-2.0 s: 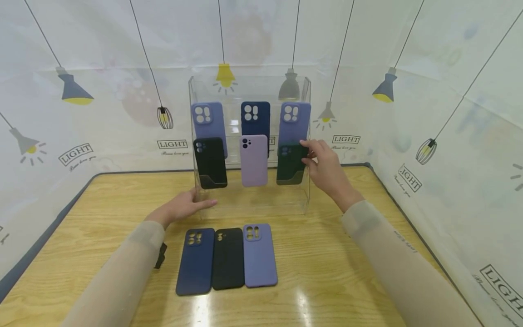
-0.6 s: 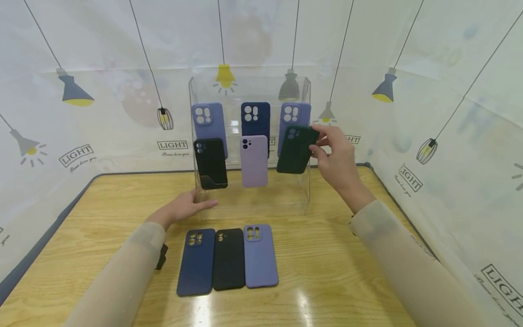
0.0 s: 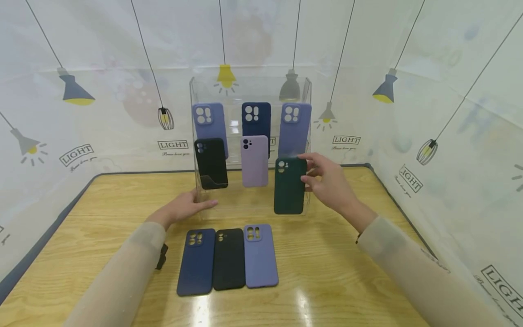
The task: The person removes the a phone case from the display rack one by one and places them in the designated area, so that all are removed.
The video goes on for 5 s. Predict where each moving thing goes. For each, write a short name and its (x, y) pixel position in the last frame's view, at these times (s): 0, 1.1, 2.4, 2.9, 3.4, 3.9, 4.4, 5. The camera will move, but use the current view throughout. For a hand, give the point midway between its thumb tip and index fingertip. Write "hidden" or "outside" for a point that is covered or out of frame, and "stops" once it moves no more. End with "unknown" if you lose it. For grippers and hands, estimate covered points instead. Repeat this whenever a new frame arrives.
dark green phone case: (289, 186) (291, 250) stops
right hand: (299, 168) (296, 225) (293, 211) (292, 200) (294, 174) (298, 138) (305, 115) (305, 113)

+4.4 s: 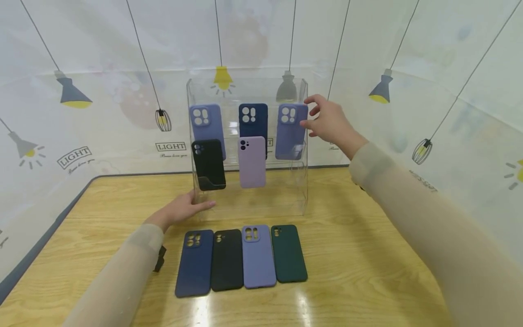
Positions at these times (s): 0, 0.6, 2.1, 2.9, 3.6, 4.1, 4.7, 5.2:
periwinkle phone case: (291, 132) (291, 132) (297, 116) (304, 157) (303, 190) (300, 191) (312, 226) (317, 249)
right hand: (301, 116) (301, 114) (309, 99) (316, 137) (312, 167) (308, 169) (311, 197) (316, 222)

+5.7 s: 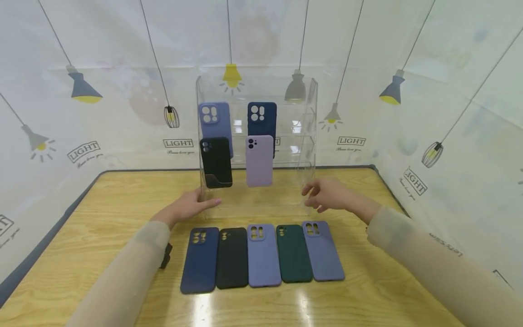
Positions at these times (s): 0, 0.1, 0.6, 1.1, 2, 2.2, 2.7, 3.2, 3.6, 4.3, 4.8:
lilac pink phone case: (259, 161) (259, 161) (259, 161) (259, 161) (260, 162) (264, 150) (307, 168) (351, 215) (358, 239) (354, 249) (353, 254)
right hand: (302, 198) (298, 190) (279, 151) (274, 144) (270, 147) (276, 138) (317, 147) (350, 191) (354, 215) (349, 225) (346, 213)

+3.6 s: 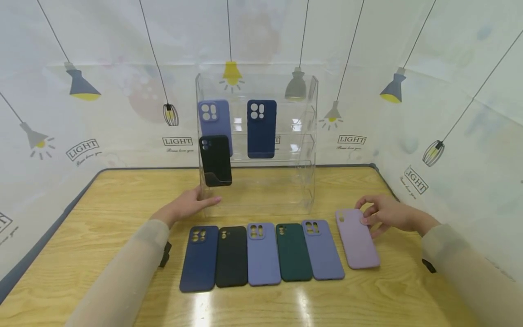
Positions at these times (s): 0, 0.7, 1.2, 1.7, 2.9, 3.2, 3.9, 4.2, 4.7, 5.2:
lilac pink phone case: (357, 238) (353, 248) (354, 253) stops
right hand: (353, 214) (349, 224) (345, 212) (334, 200) (289, 180) (275, 176) (239, 149) (234, 145) (227, 149) (233, 151)

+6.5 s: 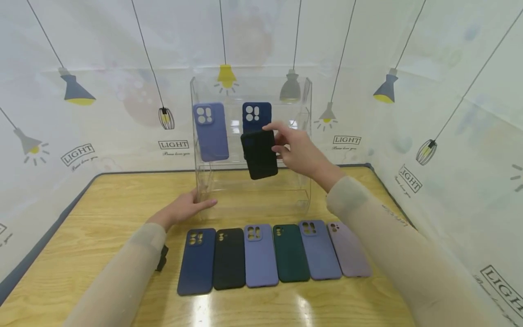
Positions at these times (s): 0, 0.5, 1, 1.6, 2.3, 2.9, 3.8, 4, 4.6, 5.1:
black phone case: (260, 154) (300, 167) (343, 191) (376, 231) (377, 248) (373, 250) stops
left hand: (213, 190) (212, 191) (213, 191) (214, 190) (214, 190) (212, 192) (212, 191) (212, 191) (213, 191) (209, 164)
right hand: (269, 140) (308, 152) (344, 171) (372, 207) (373, 225) (376, 224) (349, 178) (334, 168) (296, 152) (303, 166)

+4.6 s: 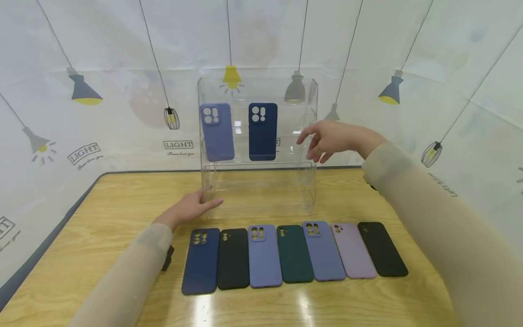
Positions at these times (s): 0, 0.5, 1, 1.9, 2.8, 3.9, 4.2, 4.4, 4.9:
periwinkle phone case: (217, 132) (217, 132) (218, 132) (206, 111) (157, 238) (165, 263) stops
left hand: (218, 190) (215, 164) (217, 109) (193, 93) (163, 207) (179, 204) (197, 178) (212, 165) (238, 134)
right hand: (302, 153) (308, 167) (303, 182) unknown

